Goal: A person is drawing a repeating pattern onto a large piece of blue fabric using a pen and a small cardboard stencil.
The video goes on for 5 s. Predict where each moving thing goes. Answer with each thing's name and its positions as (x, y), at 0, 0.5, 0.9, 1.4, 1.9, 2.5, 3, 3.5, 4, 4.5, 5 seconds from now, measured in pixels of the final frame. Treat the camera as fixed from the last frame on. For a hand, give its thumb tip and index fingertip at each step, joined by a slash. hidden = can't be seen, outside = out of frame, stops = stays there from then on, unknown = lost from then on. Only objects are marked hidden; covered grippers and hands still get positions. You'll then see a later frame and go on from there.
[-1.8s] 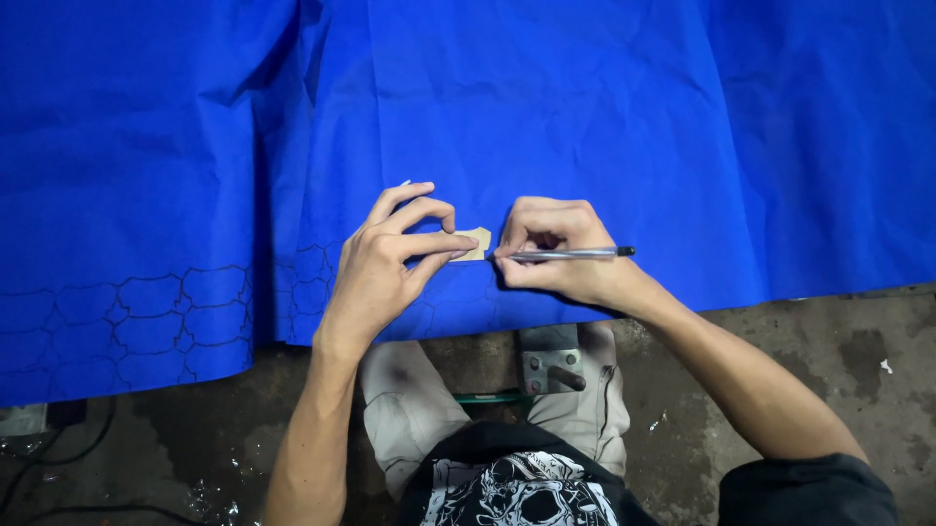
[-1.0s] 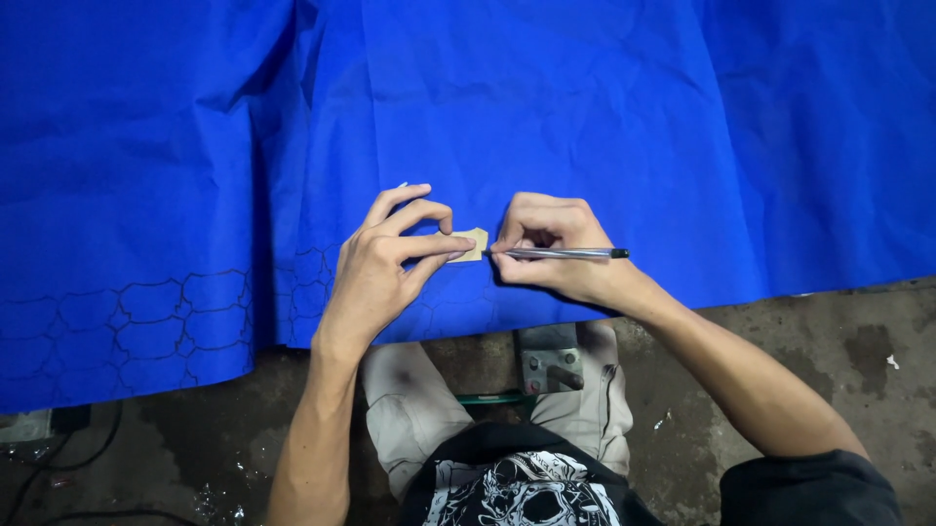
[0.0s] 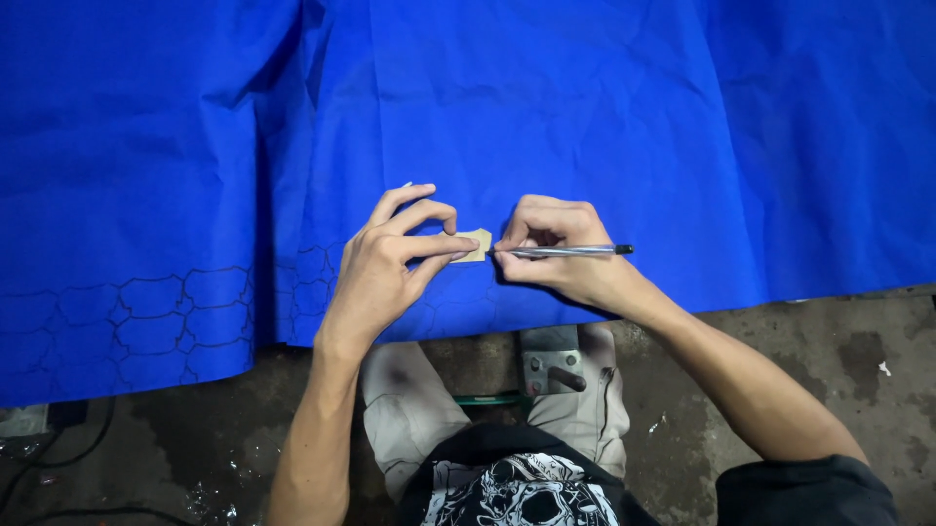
clear ballpoint pen with black end: (563, 250) (571, 246) (564, 245) (566, 243) (566, 246) (566, 241) (565, 244) (567, 244) (565, 243) (580, 207) (564, 211)
right hand: (488, 253)/(506, 256) (496, 245)/(514, 247) (490, 252)/(506, 251) (491, 247)/(509, 247) (490, 248)/(510, 250) (494, 237)/(512, 241) (492, 241)/(512, 244) (493, 244)/(511, 243) (493, 238)/(512, 238) (512, 221)/(517, 207) (494, 222)/(502, 214)

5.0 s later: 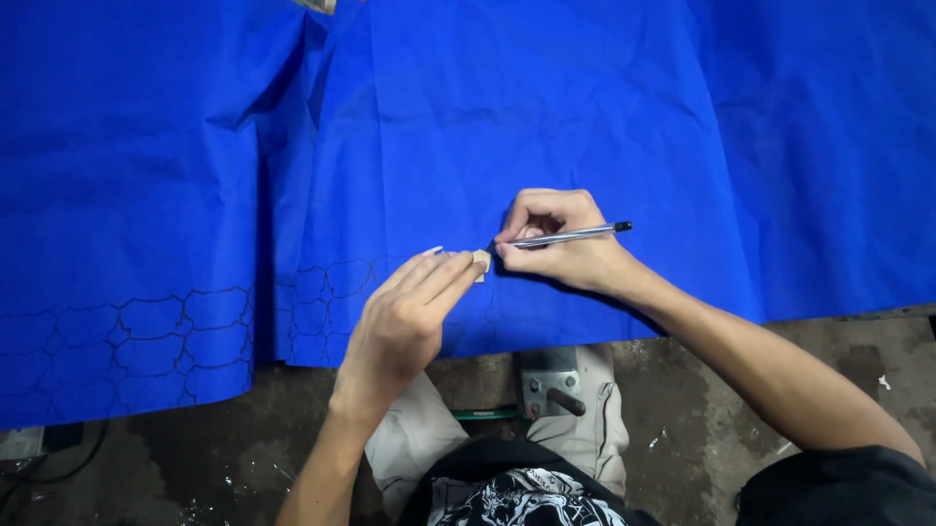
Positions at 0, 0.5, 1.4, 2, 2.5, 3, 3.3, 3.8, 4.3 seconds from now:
left hand: (445, 282)/(479, 266) (446, 280)/(478, 263) (441, 287)/(481, 266) (442, 284)/(480, 266) (439, 285)/(482, 266) (438, 285)/(480, 266) (437, 286)/(482, 267) (452, 308)/(487, 265) (456, 299)/(483, 267)
right hand: (493, 247)/(501, 240) (488, 252)/(505, 254) (490, 251)/(503, 252) (490, 255)/(508, 255) (491, 259)/(508, 259) (489, 262)/(509, 265) (490, 259)/(513, 261) (488, 247)/(498, 236) (484, 248)/(497, 247)

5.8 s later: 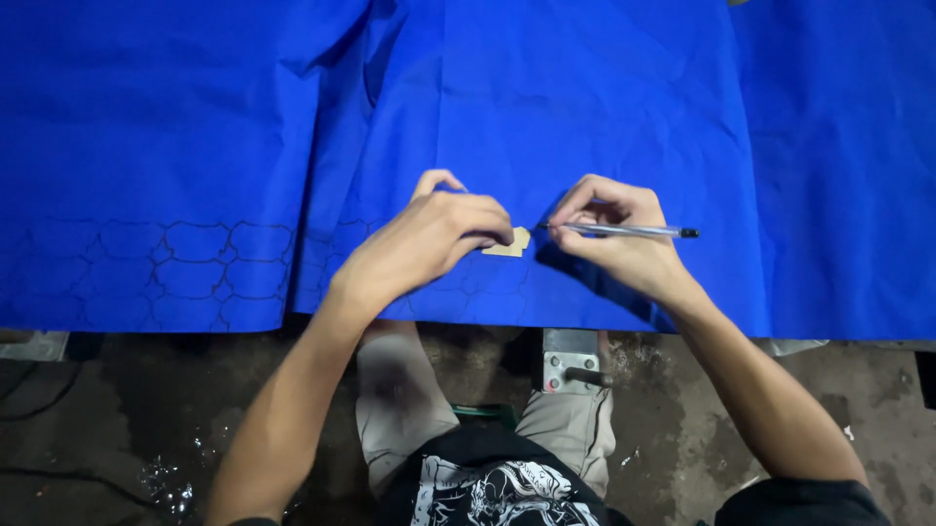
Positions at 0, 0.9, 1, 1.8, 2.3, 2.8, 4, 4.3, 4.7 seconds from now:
clear ballpoint pen with black end: (619, 229) (558, 244) (558, 242) (556, 248) (550, 243) (556, 240) (565, 240) (552, 249) (551, 246)
left hand: (489, 236)/(511, 237) (508, 245)/(529, 175) (509, 243)/(531, 175) (506, 247)/(533, 178) (503, 243)/(532, 174) (504, 243)/(519, 204) (506, 243)/(521, 221) stops
right hand: (550, 234)/(554, 221) (482, 251)/(495, 240) (484, 250)/(499, 240) (481, 245)/(501, 248) (472, 247)/(505, 253) (481, 244)/(508, 247) (486, 246)/(508, 245) (476, 246)/(503, 252) (476, 248)/(506, 253)

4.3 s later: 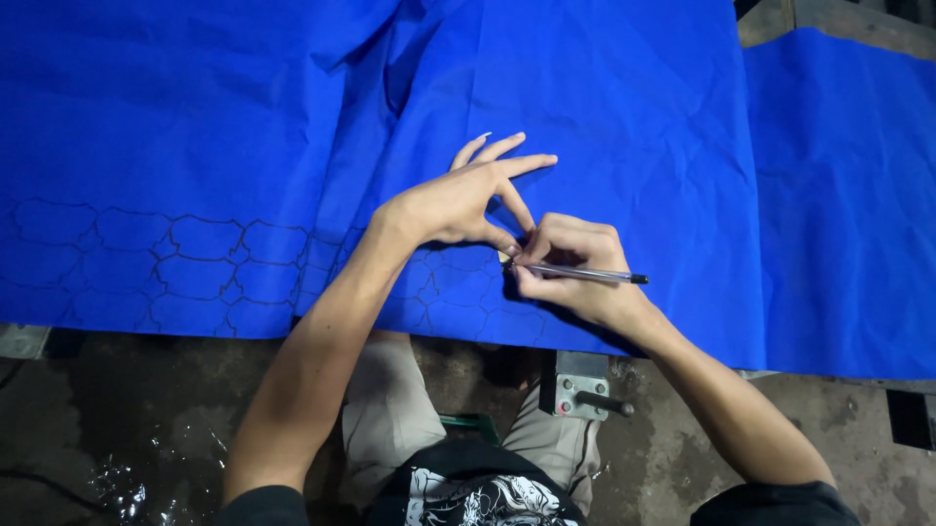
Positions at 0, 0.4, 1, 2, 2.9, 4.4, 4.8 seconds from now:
clear ballpoint pen with black end: (578, 272) (577, 269) (566, 238) (568, 237) (572, 237) (622, 263) (610, 269)
small cardboard stencil: (506, 257) (504, 259) (517, 268) hidden hidden (528, 258) (526, 260)
left hand: (517, 261)/(533, 236) (515, 260)/(533, 238) (506, 248)/(522, 242) (505, 249)/(526, 245) (507, 250)/(526, 245) (523, 261)/(537, 244) (518, 254)/(519, 261)
right hand: (500, 263)/(526, 271) (500, 265)/(530, 272) (502, 252)/(529, 267) (504, 251)/(527, 269) (506, 248)/(533, 265) (557, 252)/(559, 240) (551, 262)/(555, 253)

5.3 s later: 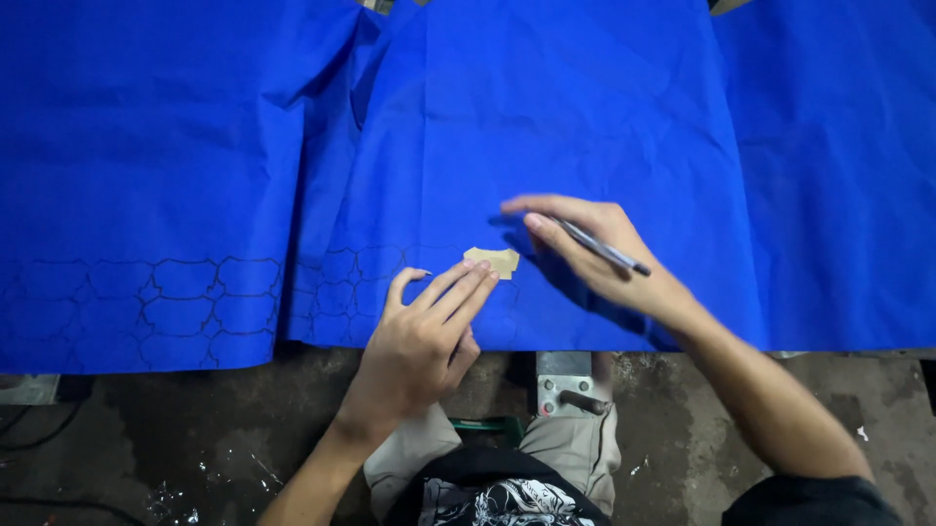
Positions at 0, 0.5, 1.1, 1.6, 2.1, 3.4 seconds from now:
clear ballpoint pen with black end: (592, 244) (532, 188) (525, 204) stops
left hand: (463, 326)/(500, 273) (486, 320)/(496, 270) (512, 341)/(493, 271) (509, 333)/(495, 270) (489, 326)/(494, 267) (490, 328)/(497, 271)
right hand: (529, 220)/(503, 209) (470, 212)/(476, 211) (470, 242)/(473, 237) stops

